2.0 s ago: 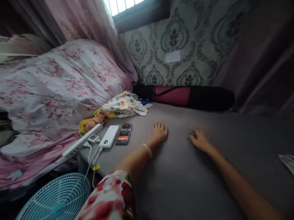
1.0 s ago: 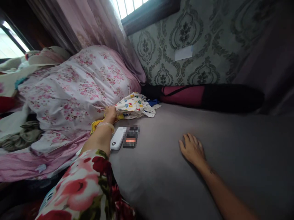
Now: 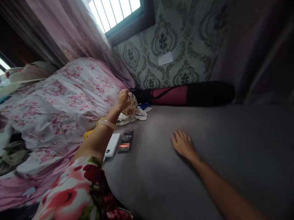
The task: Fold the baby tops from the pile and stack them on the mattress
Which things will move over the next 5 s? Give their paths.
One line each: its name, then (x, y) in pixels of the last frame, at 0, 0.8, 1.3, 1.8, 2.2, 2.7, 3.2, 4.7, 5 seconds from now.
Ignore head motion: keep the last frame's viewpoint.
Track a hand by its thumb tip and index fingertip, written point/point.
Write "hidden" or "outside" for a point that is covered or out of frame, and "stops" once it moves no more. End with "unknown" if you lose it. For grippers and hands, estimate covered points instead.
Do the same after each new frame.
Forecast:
white baby shirt with colorful letter print: (130, 106) (200, 124) (220, 151) (209, 149) (217, 149) (214, 145) (210, 131) (222, 97) (221, 112)
left hand: (128, 96)/(130, 94) (191, 103)/(189, 100) (218, 126)/(218, 126) (200, 117)/(206, 128) (196, 122)/(200, 129) (198, 124)/(196, 124) (182, 102)/(181, 104) unknown
right hand: (173, 136)/(174, 133) (257, 105)/(252, 105) (250, 133)/(241, 130) (225, 131)/(217, 131) (251, 128)/(244, 126) (250, 128)/(243, 128) (233, 105)/(229, 108) (266, 54)/(268, 60) (273, 44)/(269, 55)

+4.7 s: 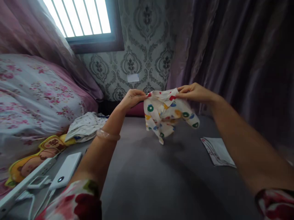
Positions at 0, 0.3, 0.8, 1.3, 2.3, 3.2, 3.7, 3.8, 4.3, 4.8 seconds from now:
white baby shirt with colorful letter print: (165, 113) (166, 124) (163, 122) (156, 124) (156, 177) (156, 165) (156, 163) (155, 163) (155, 161) (159, 160)
right hand: (175, 96)/(177, 98) (177, 92)/(178, 95) (176, 89)/(177, 94) (195, 94)/(190, 89) (165, 136)/(164, 137) (162, 127)/(162, 130) (161, 127)/(162, 129) (161, 127)/(162, 129) (173, 126)/(176, 134) (182, 134)/(181, 133)

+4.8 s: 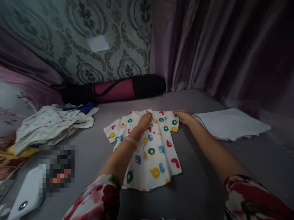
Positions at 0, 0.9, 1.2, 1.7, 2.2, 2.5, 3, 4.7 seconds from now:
white baby shirt with colorful letter print: (150, 147) (148, 146) (148, 146) (148, 146) (145, 146) (145, 148) stops
left hand: (152, 118)/(153, 116) (157, 122)/(155, 115) (155, 122)/(154, 115) (150, 124)/(151, 119) (105, 164)/(104, 168) (119, 168)/(111, 179) (108, 174)/(103, 178) (108, 130)/(107, 130)
right hand: (173, 113)/(171, 113) (170, 113)/(169, 112) (155, 115)/(156, 111) (179, 142)/(181, 148) (176, 156)/(181, 160) (176, 156)/(181, 160) (180, 158)/(187, 161) (129, 122)/(125, 120)

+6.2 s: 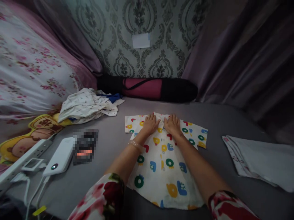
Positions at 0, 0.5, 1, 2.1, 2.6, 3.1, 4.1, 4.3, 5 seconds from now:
left hand: (159, 121)/(156, 116) (152, 138)/(150, 128) (136, 160)/(135, 147) (149, 168)/(146, 152) (152, 168)/(148, 151) (147, 172)/(143, 155) (138, 170)/(136, 156) (137, 167)/(134, 152) (150, 151)/(147, 143)
right hand: (165, 119)/(172, 115) (155, 120)/(158, 113) (146, 121)/(150, 115) (165, 122)/(172, 117) (162, 137)/(164, 128) (150, 166)/(152, 150) (177, 176)/(176, 160) (187, 172)/(189, 157) (181, 145)/(183, 138)

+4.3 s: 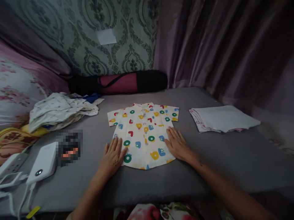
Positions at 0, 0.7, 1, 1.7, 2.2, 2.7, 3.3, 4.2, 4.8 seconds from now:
left hand: (125, 149)/(121, 139) (133, 134)/(131, 129) (135, 127)/(132, 120) (142, 127)/(141, 120) (149, 126)/(149, 119) (156, 115)/(156, 113) (163, 111)/(162, 108) (177, 112)/(176, 111) (159, 101)/(158, 101)
right hand: (165, 140)/(166, 130) (159, 123)/(161, 118) (155, 119)/(157, 113) (152, 126)/(153, 118) (141, 155)/(142, 140) (159, 139)/(161, 129) (166, 139)/(167, 130) (174, 142)/(176, 144) (172, 145)/(170, 144)

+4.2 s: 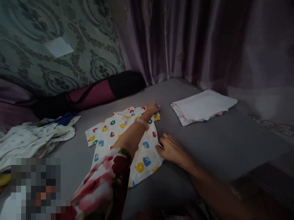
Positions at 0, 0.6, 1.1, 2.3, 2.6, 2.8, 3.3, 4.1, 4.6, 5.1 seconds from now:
white baby shirt with colorful letter print: (129, 142) (128, 145) (127, 146) (121, 147) stops
left hand: (159, 110)/(158, 109) (136, 105)/(135, 105) unknown
right hand: (158, 145)/(160, 147) (154, 152)/(152, 151) (154, 161)/(148, 161) (131, 116)/(135, 109) (131, 116)/(134, 109) (131, 116)/(134, 109) (122, 120)/(124, 114) (129, 114)/(130, 108) (132, 129)/(133, 121) (134, 147)/(133, 135)

